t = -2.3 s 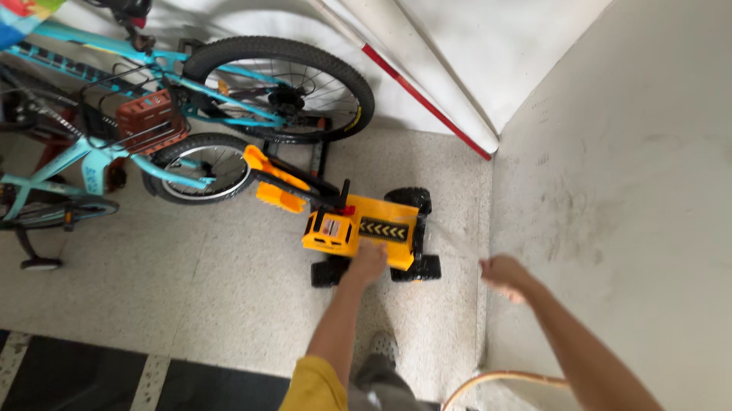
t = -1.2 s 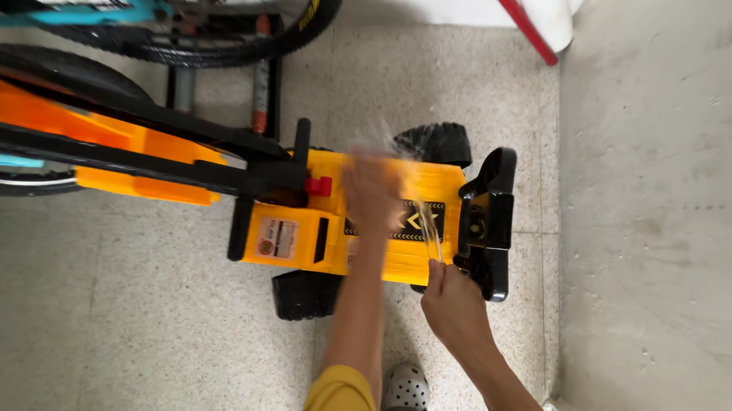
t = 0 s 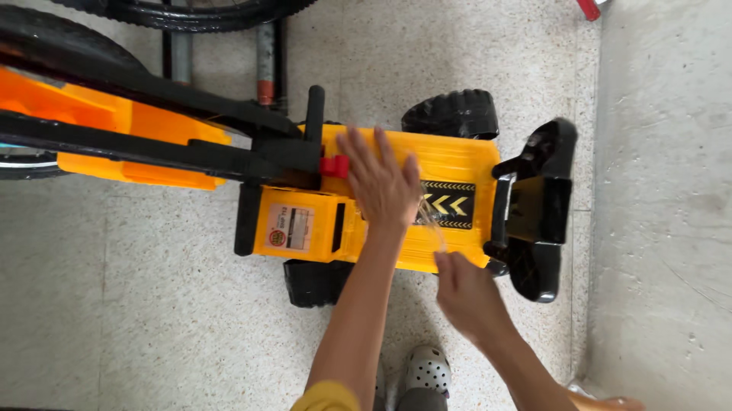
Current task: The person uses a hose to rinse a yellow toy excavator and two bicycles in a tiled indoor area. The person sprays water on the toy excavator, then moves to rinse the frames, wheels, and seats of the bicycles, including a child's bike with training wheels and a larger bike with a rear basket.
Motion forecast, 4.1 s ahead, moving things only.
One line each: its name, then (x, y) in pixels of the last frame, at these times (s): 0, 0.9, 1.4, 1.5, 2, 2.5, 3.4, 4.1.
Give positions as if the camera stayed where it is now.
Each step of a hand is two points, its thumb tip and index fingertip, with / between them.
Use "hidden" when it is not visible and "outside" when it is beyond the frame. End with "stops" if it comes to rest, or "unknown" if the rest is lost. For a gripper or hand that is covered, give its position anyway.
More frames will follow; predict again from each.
yellow toy excavator: (349, 200) (349, 200) (349, 200) (349, 200) (349, 200) (349, 200) (368, 227) (366, 209)
brown water hose: (595, 402) (551, 349) (549, 372) (547, 370) (553, 405) outside outside outside
left hand: (409, 153)/(374, 126) (335, 208)/(308, 200) (366, 261)/(349, 229) (351, 275)/(337, 247) (337, 271)/(292, 256) (449, 294)/(432, 273) (490, 241)/(489, 233) (548, 282)/(523, 226)
right hand: (440, 258)/(443, 284) (379, 279)/(391, 296) (382, 279)/(395, 297) (381, 291)/(396, 309) (389, 327)/(403, 347) (495, 309)/(497, 337) (516, 364)/(514, 395) outside

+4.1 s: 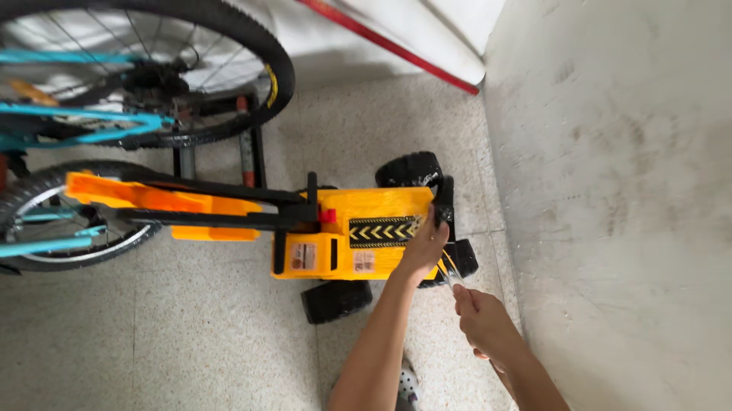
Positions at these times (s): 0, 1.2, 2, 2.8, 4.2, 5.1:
yellow toy excavator: (343, 232) (373, 156) (415, 163) (430, 154) (405, 142) (384, 184)
brown water hose: (501, 374) (511, 338) (549, 331) (588, 339) (530, 335) (379, 384)
left hand: (447, 224)/(430, 205) (442, 206)/(426, 187) (510, 216)/(489, 203) (553, 144)/(515, 125) (408, 191)/(342, 167) (284, 231)/(270, 212)
right hand: (457, 289)/(459, 319) (472, 250)/(473, 280) (533, 245)/(525, 272) (565, 244)/(557, 270) (485, 228)/(479, 253) (333, 277)/(329, 296)

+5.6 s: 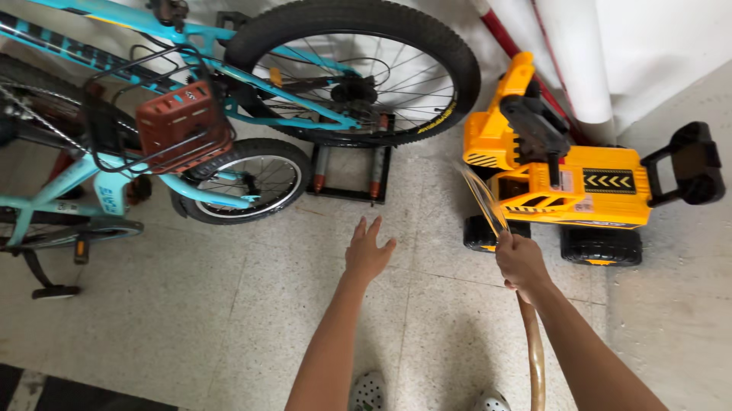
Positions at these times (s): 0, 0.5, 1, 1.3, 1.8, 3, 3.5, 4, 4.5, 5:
brown water hose: (534, 348) (493, 349) (480, 357) (462, 367) (491, 346) outside outside outside outside outside
left hand: (394, 241)/(378, 215) (360, 244)/(345, 219) (338, 251)/(322, 226) (331, 264)/(314, 239) (320, 266)/(303, 243) (156, 168)/(144, 135) outside outside outside outside
right hand: (501, 231)/(499, 257) (444, 227)/(448, 248) (418, 247)/(422, 268) (394, 258)/(400, 280) (440, 241)/(443, 258) outside unknown

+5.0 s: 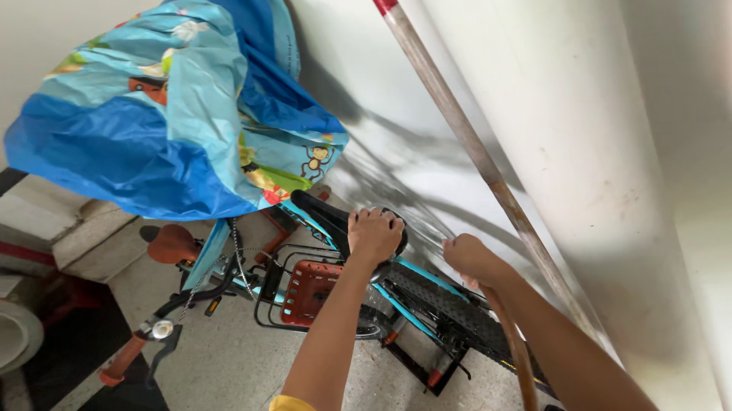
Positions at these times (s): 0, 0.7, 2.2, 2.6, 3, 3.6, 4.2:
brown water hose: (516, 346) (488, 342) (491, 394) outside (459, 401) (458, 406) outside
left hand: (397, 221)/(392, 220) (395, 219)/(389, 222) (394, 273)/(388, 229) (393, 285)/(380, 235) (384, 287)/(373, 235) (379, 289)/(369, 235) (381, 299)/(374, 235)
right hand: (445, 240)/(458, 266) (431, 244)/(427, 258) (431, 255)/(429, 268) (417, 249)/(416, 265) (410, 239)/(408, 258) (405, 240)/(405, 260) (416, 264)/(416, 283)

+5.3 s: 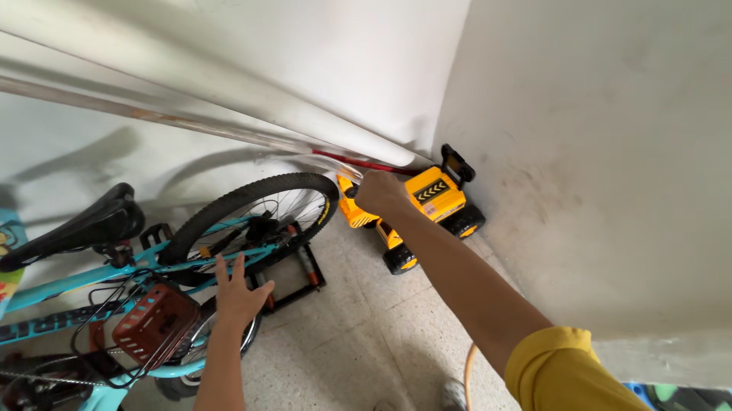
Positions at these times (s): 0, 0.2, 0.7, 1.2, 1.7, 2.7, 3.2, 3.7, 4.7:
brown water hose: (469, 371) (512, 393) outside outside outside outside outside outside outside
left hand: (272, 283)/(238, 251) (301, 288)/(271, 258) (303, 305)/(290, 302) (266, 377)/(268, 382) outside outside outside outside outside
right hand: (367, 196)/(370, 193) (403, 207)/(407, 203) (399, 292)/(406, 296) (394, 407)/(405, 402) (361, 335)/(366, 327) outside outside outside outside

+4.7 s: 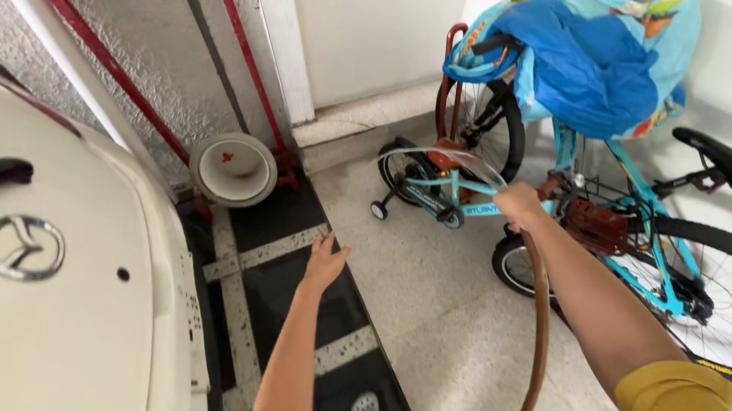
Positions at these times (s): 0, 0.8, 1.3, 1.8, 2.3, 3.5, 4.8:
brown water hose: (542, 314) (475, 169) (479, 129) (441, 97) (422, 84) (387, 94) (442, 122)
left hand: (347, 248)/(330, 233) (322, 151)/(310, 147) (360, 107)/(352, 104) (351, 89)/(343, 88) (347, 86)/(338, 90) (303, 90)/(304, 97) (355, 107)/(352, 108)
right hand: (500, 189)/(503, 208) (491, 23)/(490, 30) (498, 21)/(497, 23) (427, 20)/(425, 29) (394, 26)/(396, 40) (339, 63)/(345, 75) (436, 64)/(436, 75)

